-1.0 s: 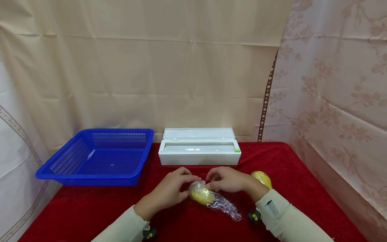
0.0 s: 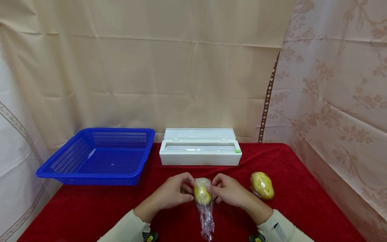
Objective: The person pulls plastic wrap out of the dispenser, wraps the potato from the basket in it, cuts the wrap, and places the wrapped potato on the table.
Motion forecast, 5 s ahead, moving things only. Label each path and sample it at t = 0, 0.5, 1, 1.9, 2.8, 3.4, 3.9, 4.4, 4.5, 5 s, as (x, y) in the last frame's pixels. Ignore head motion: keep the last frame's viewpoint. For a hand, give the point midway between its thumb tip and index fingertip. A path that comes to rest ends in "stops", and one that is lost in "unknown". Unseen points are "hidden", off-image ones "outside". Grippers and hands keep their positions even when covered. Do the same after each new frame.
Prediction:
left hand: (195, 193) (198, 200) (199, 200) (203, 201) (203, 194) (199, 186) stops
right hand: (210, 187) (209, 190) (209, 206) (208, 200) (207, 195) (206, 186) stops

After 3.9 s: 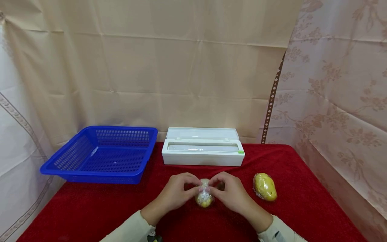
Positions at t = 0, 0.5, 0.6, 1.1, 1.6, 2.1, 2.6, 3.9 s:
yellow potato in plastic wrap: (204, 194) (204, 194) (204, 194) (204, 193) (206, 193) (206, 190) (207, 190) (229, 179)
left hand: (203, 187) (202, 188) (202, 188) (200, 186) (199, 187) (200, 189) (199, 186) (215, 186)
right hand: (208, 188) (206, 190) (207, 190) (208, 189) (209, 184) (212, 183) (211, 185) (231, 176)

